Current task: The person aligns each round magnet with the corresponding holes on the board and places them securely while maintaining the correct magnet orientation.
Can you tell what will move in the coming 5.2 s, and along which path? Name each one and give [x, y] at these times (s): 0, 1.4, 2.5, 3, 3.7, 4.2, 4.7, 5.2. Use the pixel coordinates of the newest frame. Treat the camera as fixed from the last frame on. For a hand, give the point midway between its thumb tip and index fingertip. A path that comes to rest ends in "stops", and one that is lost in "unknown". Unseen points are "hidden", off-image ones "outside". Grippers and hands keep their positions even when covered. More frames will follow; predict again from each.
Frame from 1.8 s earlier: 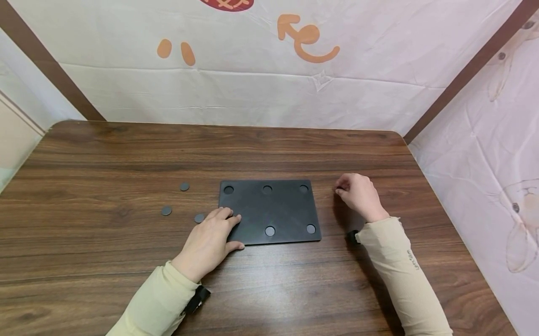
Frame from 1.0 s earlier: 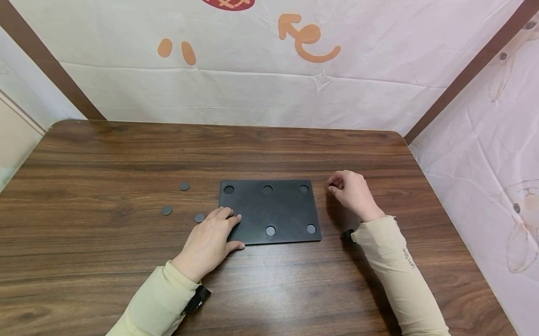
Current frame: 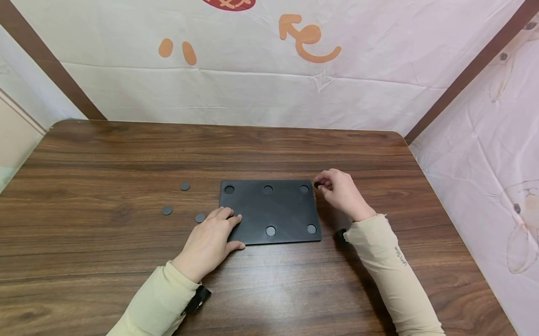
round dark gray magnet: [318, 185] [305, 187] stops
right hand: [306, 185] [295, 186] [294, 187] [296, 190] [294, 193] [295, 199] [295, 204] [295, 215]

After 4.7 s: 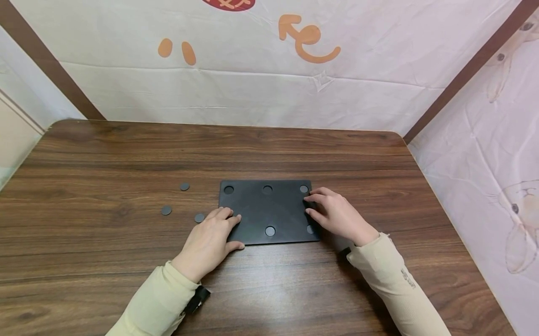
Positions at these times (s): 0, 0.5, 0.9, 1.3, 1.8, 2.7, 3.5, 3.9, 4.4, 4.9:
left hand: [231, 232] [231, 232] [231, 232] [231, 232] [232, 232] [229, 231] [202, 219] [196, 217] [192, 220] [194, 221]
right hand: [295, 205] [294, 215] [295, 222] [294, 227] stops

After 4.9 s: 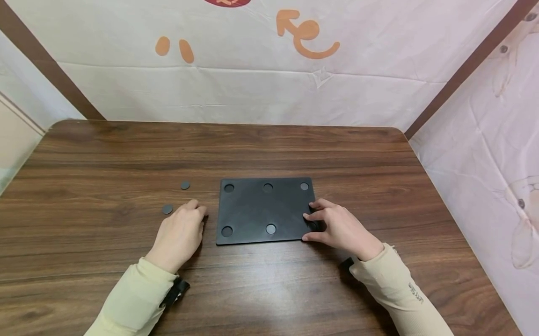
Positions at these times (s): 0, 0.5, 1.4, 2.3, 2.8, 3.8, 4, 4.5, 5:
round dark gray magnet: hidden [207, 218] [216, 222] [229, 228] stops
left hand: [194, 220] [197, 222] [208, 224] [219, 231] [220, 232] [219, 235] [218, 234] [211, 226] [195, 219]

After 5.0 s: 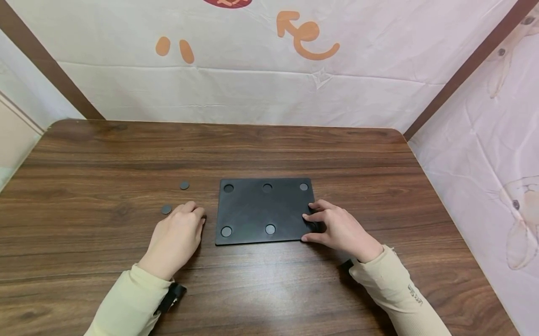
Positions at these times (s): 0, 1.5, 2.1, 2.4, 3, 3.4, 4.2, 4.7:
round dark gray magnet: [167, 209] hidden hidden hidden [176, 206] [183, 205] [204, 197] [210, 195]
left hand: [194, 219] [161, 213] [157, 211] [156, 211] [161, 209] [170, 207] [192, 199] [200, 197]

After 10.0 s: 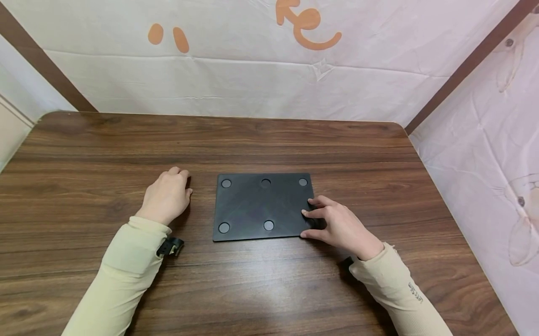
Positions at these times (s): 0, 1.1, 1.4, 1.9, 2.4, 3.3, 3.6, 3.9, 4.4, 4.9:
round dark gray magnet: hidden hidden hidden hidden [190, 183] [201, 187] [209, 190] [213, 191] [221, 192] [231, 193]
left hand: [179, 183] [175, 182] [173, 183] [174, 183] [179, 186] [190, 191] [198, 193] [201, 194] [210, 194] [219, 196]

